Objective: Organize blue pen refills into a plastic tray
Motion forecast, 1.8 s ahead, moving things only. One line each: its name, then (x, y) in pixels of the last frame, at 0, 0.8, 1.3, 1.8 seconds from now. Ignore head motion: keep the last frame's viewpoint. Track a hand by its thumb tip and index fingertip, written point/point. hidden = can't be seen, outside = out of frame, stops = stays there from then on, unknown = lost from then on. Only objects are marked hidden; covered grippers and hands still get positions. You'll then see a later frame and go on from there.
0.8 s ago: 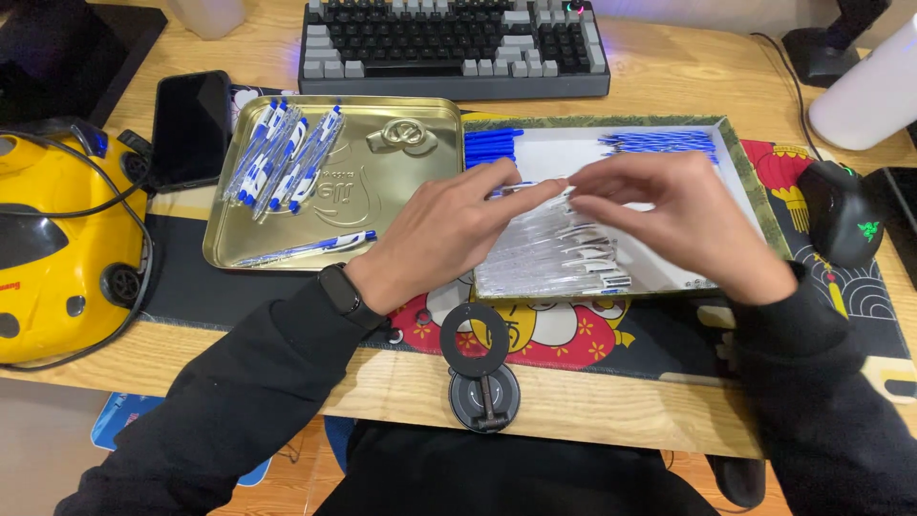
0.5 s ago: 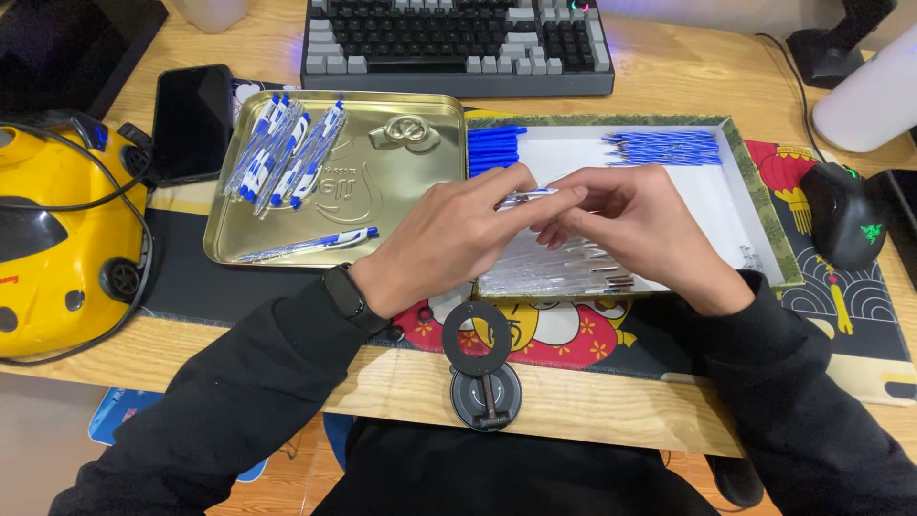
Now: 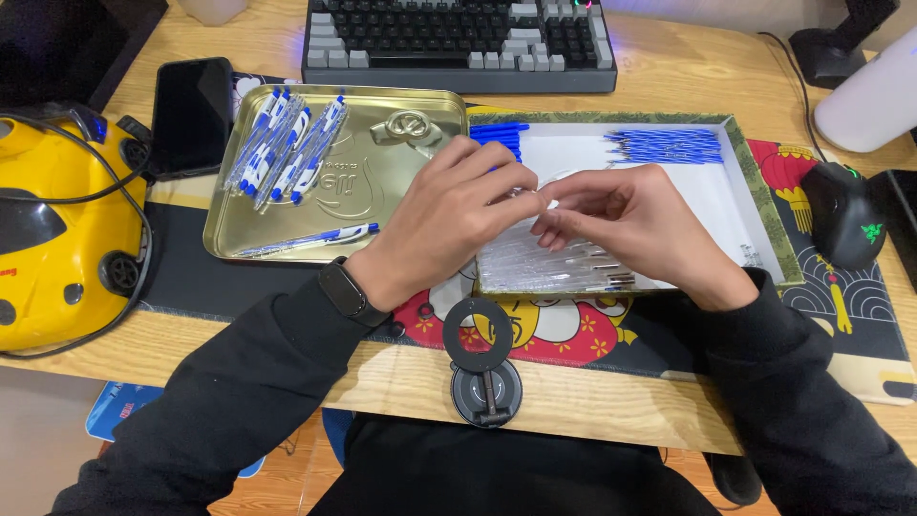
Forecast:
clear pen barrel with white clip: (521, 196) (551, 189) stops
clear pen barrel with white clip: hidden hidden (563, 230) (579, 244)
left hand: (528, 182)/(530, 202) (557, 213)/(571, 163) (575, 246)/(589, 223) (595, 256)/(609, 239)
right hand: (547, 217)/(529, 209) (713, 242)/(697, 244) (754, 274)/(730, 291) (694, 231)/(689, 230)

